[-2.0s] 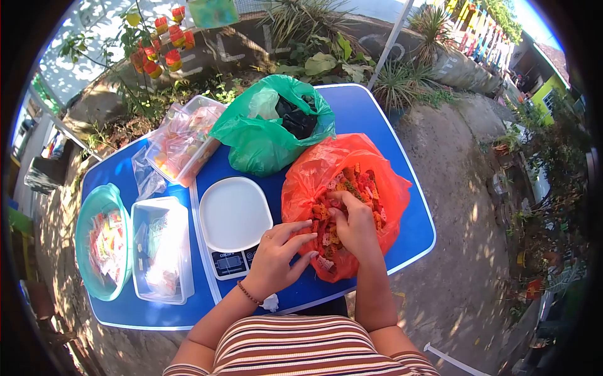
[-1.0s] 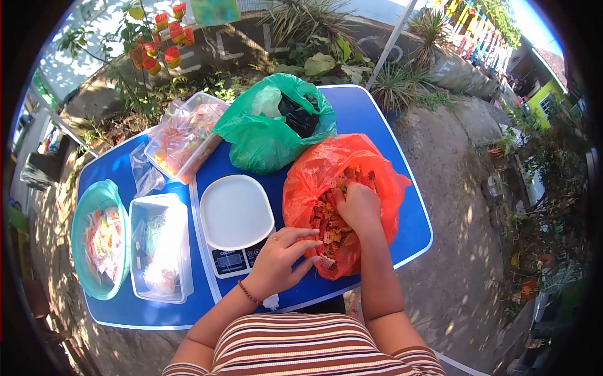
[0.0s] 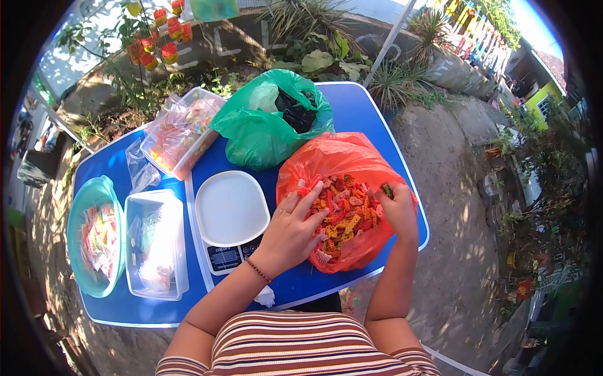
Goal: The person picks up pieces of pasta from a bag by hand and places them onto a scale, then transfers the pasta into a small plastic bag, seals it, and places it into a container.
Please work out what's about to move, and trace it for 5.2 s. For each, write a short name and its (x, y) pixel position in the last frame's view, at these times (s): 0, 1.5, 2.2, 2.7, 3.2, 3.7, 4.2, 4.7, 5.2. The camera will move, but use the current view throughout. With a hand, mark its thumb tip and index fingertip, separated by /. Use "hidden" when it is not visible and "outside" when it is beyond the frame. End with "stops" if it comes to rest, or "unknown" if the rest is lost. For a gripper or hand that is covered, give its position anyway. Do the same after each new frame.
green pasta piece: (387, 191) (382, 219) (343, 231) (317, 210) (226, 198) stops
orange pasta piece: hidden (357, 228) (327, 217) (302, 208) (217, 200) stops
left hand: (320, 236)/(326, 212) (325, 275)/(323, 270) (322, 255)/(322, 246) (313, 270)/(315, 263) (299, 267)/(302, 257) (302, 238)/(299, 219) (344, 249)/(354, 212) (347, 228)/(353, 184) (334, 207)/(347, 186)
right hand: (373, 190)/(373, 192) (367, 223)/(368, 212) (341, 239)/(343, 227) (302, 214)/(305, 209) (230, 203)/(222, 186) (331, 217)/(334, 203) (381, 241)/(394, 226) (372, 213)/(381, 194) (331, 216)/(335, 191)

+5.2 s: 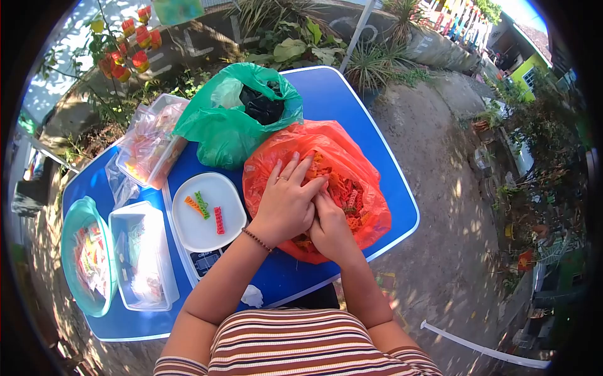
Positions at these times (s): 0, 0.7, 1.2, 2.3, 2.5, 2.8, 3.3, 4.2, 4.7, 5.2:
white pasta piece: hidden (334, 189) (211, 215) (203, 223) stops
small clear zip bag: hidden hidden hidden hidden hidden hidden hidden (156, 279) (151, 262) (213, 260)
left hand: (311, 199)/(322, 176) (292, 219)/(295, 200) (194, 257)/(183, 240) (186, 262)/(181, 246) (178, 265)/(180, 247) (177, 265)/(178, 249) (177, 269)/(175, 257) (161, 285)/(158, 276) (161, 281)/(152, 280) (201, 255)/(215, 244)
right hand: (308, 208)/(309, 182) (332, 195)/(335, 182) (208, 223)/(204, 204) (259, 214)/(247, 197) (247, 218)/(238, 205) (235, 236)/(226, 224) (209, 261)/(199, 250) (165, 292)/(156, 284) (169, 273)/(158, 270) (219, 249)/(218, 245)

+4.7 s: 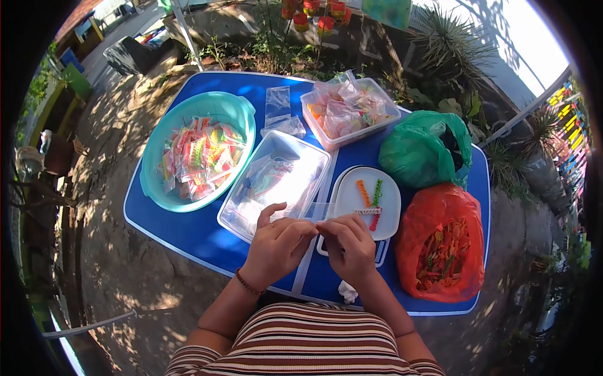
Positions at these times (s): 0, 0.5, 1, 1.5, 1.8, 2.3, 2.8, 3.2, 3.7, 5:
orange pasta piece: (364, 193) (364, 193) (363, 190) (371, 228) (372, 236) (369, 240) (361, 247) hidden hidden hidden
white pasta piece: (367, 211) (367, 211) (367, 211) (367, 211) (367, 211) (367, 211) (367, 211) (367, 211) (367, 211) (384, 213)
small clear zip bag: (318, 213) (373, 249) (350, 242) (348, 242) (353, 244) (357, 248) (354, 253) (359, 254) (358, 253) (344, 249)
left hand: (310, 235)/(310, 230) (373, 239)/(384, 238) (352, 231)/(354, 229) (353, 236)/(350, 228) (357, 242)/(353, 233) (361, 249)/(358, 237) (359, 240)/(360, 237) (361, 237)/(362, 235) (362, 243)/(363, 244) (348, 243)/(345, 237)
right hand: (324, 234)/(323, 226) (383, 243)/(384, 239) (373, 201)/(376, 191) (386, 230)/(384, 222) (390, 235)/(388, 229) (388, 239)/(385, 234) (382, 238)/(386, 229) (368, 246)/(375, 241) (365, 256)/(366, 247) (382, 218)/(384, 214)

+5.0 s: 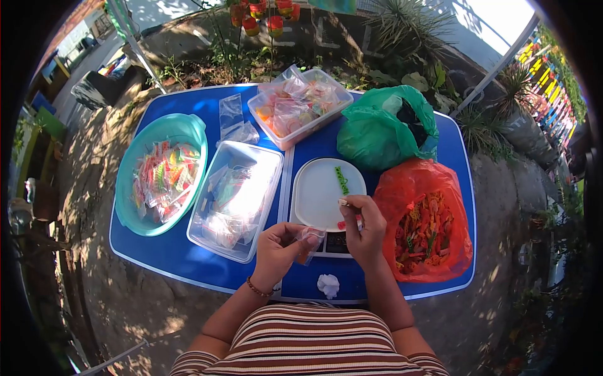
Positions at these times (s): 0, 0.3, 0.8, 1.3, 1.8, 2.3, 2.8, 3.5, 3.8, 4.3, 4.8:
green pasta piece: (342, 180) (342, 180) (342, 180) (342, 180) (342, 180) (342, 180) (340, 186) (343, 225) (336, 231) (320, 246) (326, 243)
orange pasta piece: hidden hidden hidden (318, 247) (321, 254) (321, 251) (322, 248) (324, 253) (325, 256) (320, 259) (325, 256)
red pasta piece: (341, 226) (341, 225) (342, 225) (342, 224) (352, 220) (333, 235) (316, 248) hidden hidden hidden hidden
white pasta piece: (343, 202) (337, 226) (323, 239) (311, 250) (312, 250) (312, 250) (313, 251) hidden hidden hidden hidden
small clear zip bag: (308, 245) (317, 250) (318, 249) (313, 243) (322, 247) (324, 247) (318, 242) (322, 244) (324, 249) (319, 250) (326, 248)
left hand: (311, 239)/(308, 233) (325, 247)/(318, 236) (321, 239)/(324, 231) (314, 232)/(319, 225) (326, 239)/(326, 233) (328, 240)/(332, 232) (317, 231)/(322, 223) (326, 242)/(324, 229) (319, 233)/(330, 230) (314, 230)/(327, 228) (320, 233)/(332, 231)
right hand: (342, 208)/(342, 203) (348, 223)/(355, 208) (324, 236)/(326, 230) (352, 226)/(345, 217) (357, 220)/(363, 210) (333, 234)/(331, 230) (349, 198)/(352, 192) (358, 222)/(357, 213) (341, 229)/(345, 225) (330, 243)/(330, 235) (359, 224)/(357, 216)

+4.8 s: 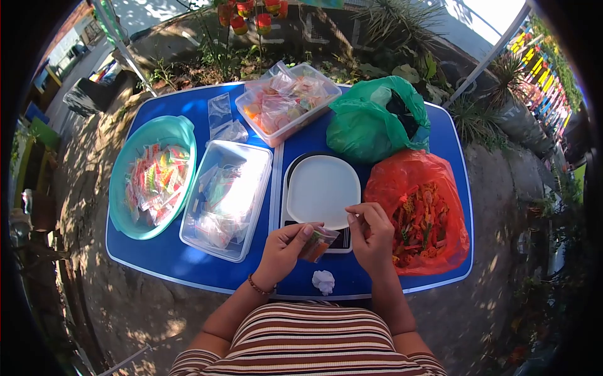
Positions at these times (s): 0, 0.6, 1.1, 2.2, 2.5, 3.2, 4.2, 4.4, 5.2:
green pasta piece: (315, 239) (307, 238) (301, 237) hidden hidden hidden hidden hidden hidden
small clear zip bag: (318, 243) (316, 237) (310, 236) (325, 255) (324, 256) (325, 260) (326, 256) (321, 255) (171, 235)
left hand: (310, 229)/(323, 226) (306, 224)/(319, 222) (299, 220)/(311, 219) (318, 264)/(320, 254) (315, 264)/(318, 257) (319, 269)/(318, 262) (319, 263)/(318, 257) (316, 263)/(319, 249) (184, 253)/(174, 246)
right hand: (350, 218)/(348, 210) (336, 229)/(334, 223) (335, 222)/(334, 217) (326, 259)/(332, 254) (330, 259)/(332, 252) (328, 267)/(333, 262) (330, 262)/(337, 257) (333, 253)/(337, 248) (190, 248)/(182, 240)

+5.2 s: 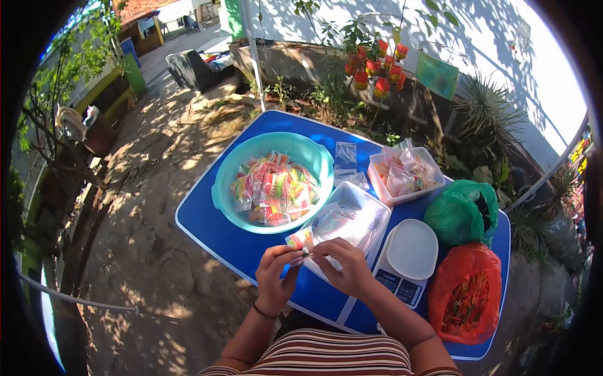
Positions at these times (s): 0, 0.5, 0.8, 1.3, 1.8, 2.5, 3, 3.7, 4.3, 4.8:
green pasta piece: hidden hidden hidden hidden hidden (477, 308) (472, 306) (476, 297) (475, 301) (479, 294)
left hand: (300, 261)/(300, 252) (285, 244)/(275, 226) (277, 222)/(276, 207) (281, 211)/(263, 175) (325, 246)/(329, 227) (432, 332)/(449, 319) (439, 320)/(441, 320) stops
right hand: (315, 259)/(312, 249) (287, 237)/(278, 213) (290, 227)/(284, 209) (286, 194)/(284, 169) (330, 241)/(328, 216) (456, 324)/(468, 314) (466, 314)/(470, 311) (473, 298)/(474, 298) (470, 298)/(477, 293) (471, 292)/(475, 292)

